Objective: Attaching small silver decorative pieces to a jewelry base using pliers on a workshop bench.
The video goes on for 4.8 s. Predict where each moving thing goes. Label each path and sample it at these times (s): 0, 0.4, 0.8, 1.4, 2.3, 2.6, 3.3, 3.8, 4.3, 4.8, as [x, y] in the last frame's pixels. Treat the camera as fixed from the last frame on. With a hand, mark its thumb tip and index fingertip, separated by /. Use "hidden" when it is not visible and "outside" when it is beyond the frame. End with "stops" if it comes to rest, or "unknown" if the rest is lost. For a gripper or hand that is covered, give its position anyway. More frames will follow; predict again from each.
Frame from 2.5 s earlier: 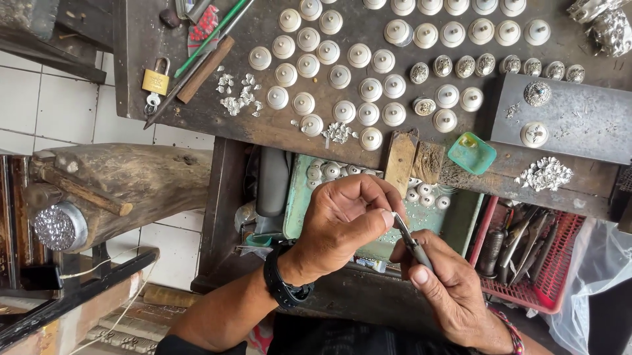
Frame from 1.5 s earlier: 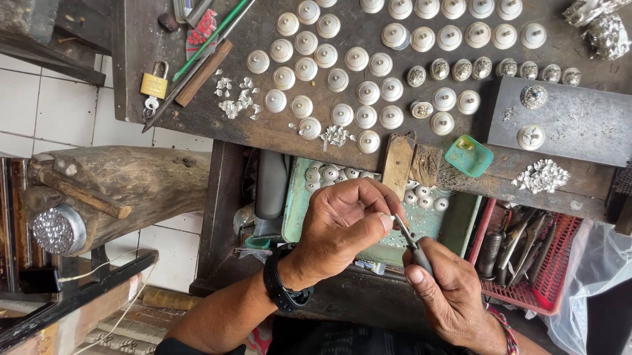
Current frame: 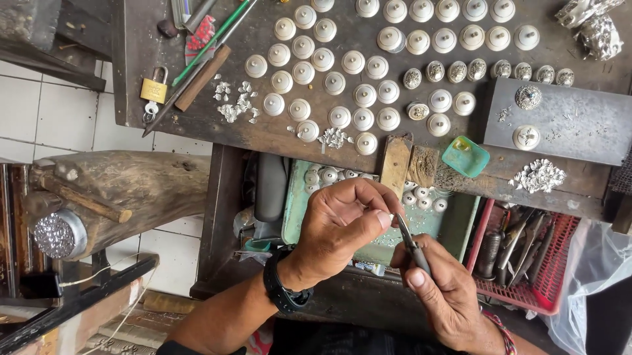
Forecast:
small metal pliers: [415, 250] [411, 252] [410, 252] [476, 279] [630, 198] outside hidden hidden [602, 226] [490, 274]
tiny silver decorative piece: [393, 216] [390, 216] [390, 216] [426, 252] hidden hidden hidden hidden hidden hidden
tiny silver decorative piece: hidden hidden hidden hidden hidden hidden hidden hidden [386, 185] [447, 256]
left hand: [387, 217]/[383, 220] [387, 216]/[381, 221] [386, 216]/[383, 221] [423, 248]/[418, 253] [446, 238]/[436, 227] [448, 232]/[444, 230] [345, 149]/[353, 133] [354, 166]/[359, 148] [378, 185]/[378, 187] [443, 254]/[443, 250]
right hand: [414, 272]/[404, 282] [409, 272]/[395, 270] [407, 269]/[398, 274] [433, 269]/[476, 278] [585, 183]/[592, 184] [589, 180]/[600, 185] [546, 215]/[534, 213] [552, 195]/[555, 198] [549, 197]/[551, 224] [448, 264]/[477, 269]

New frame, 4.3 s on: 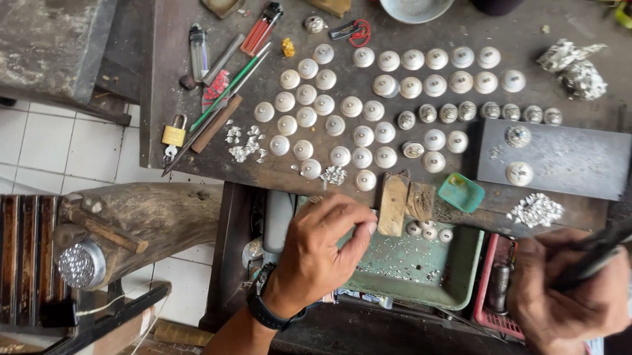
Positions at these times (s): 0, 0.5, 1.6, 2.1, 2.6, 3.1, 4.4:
small metal pliers: [591, 260] [482, 308] [449, 280] [411, 283] [409, 282] [409, 284] [464, 310]
tiny silver decorative piece: [376, 221] [439, 289] [410, 265] [386, 247] [386, 246] [385, 247] [419, 282]
left hand: [369, 220]/[369, 223] [435, 288]/[435, 284] [406, 265]/[402, 269] [380, 249]/[381, 252] [381, 249]/[380, 253] [383, 250]/[379, 254] [414, 280]/[413, 280]
right hand: [538, 231]/[542, 257] [442, 297]/[469, 303] [445, 302]/[440, 315] [409, 302]/[392, 295] [408, 302]/[398, 305] [406, 301]/[395, 296] [423, 291]/[459, 304]

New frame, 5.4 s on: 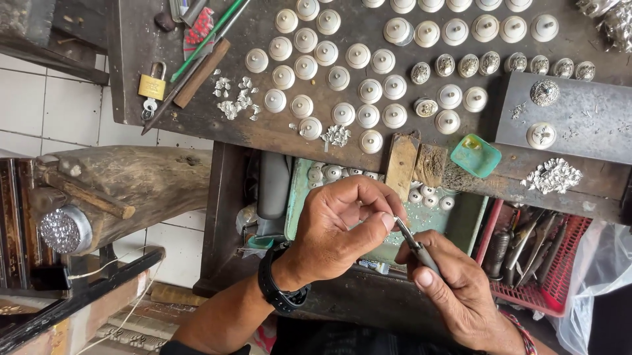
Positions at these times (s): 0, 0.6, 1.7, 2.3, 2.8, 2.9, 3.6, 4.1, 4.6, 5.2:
small metal pliers: [421, 252] [422, 253] [487, 278] [486, 260] [422, 257] [420, 256] [418, 256] [420, 256] [490, 281] [484, 265]
tiny silver decorative piece: [395, 219] [394, 218] [441, 257] [436, 255] [398, 219] [397, 220] [393, 221] [397, 220] [440, 257] [436, 250]
left hand: [391, 219]/[388, 222] [389, 218]/[385, 222] [437, 256]/[432, 258] [430, 254]/[427, 257] [395, 222]/[389, 225] [393, 223]/[389, 227] [391, 223]/[383, 228] [395, 224]/[387, 228] [438, 261]/[432, 259] [427, 249]/[424, 254]
right hand: [420, 272]/[408, 277] [420, 270]/[408, 269] [443, 266]/[483, 265] [439, 258]/[472, 278] [421, 279]/[407, 282] [417, 277]/[408, 285] [414, 272]/[402, 274] [416, 273]/[410, 273] [445, 264]/[474, 277] [437, 265]/[472, 269]

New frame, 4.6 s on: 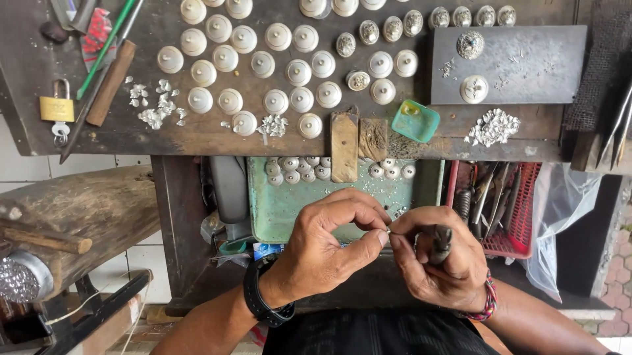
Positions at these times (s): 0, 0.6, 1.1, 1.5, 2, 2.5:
small metal pliers: [439, 245] [431, 230] [373, 232] [370, 234] [375, 236] [449, 232]
tiny silver decorative piece: [388, 231] [380, 226] [338, 202] [335, 202] [338, 203] [389, 233]
left hand: [385, 235]/[379, 235] [372, 225]/[369, 231] [331, 203]/[331, 210] [329, 203]/[329, 211] [331, 203]/[331, 213] [384, 229]/[389, 232]
right hand: [396, 236]/[423, 244] [388, 238]/[419, 236] [372, 256]/[373, 266] [367, 255]/[358, 253] [368, 254]/[366, 252] [399, 237]/[433, 253]

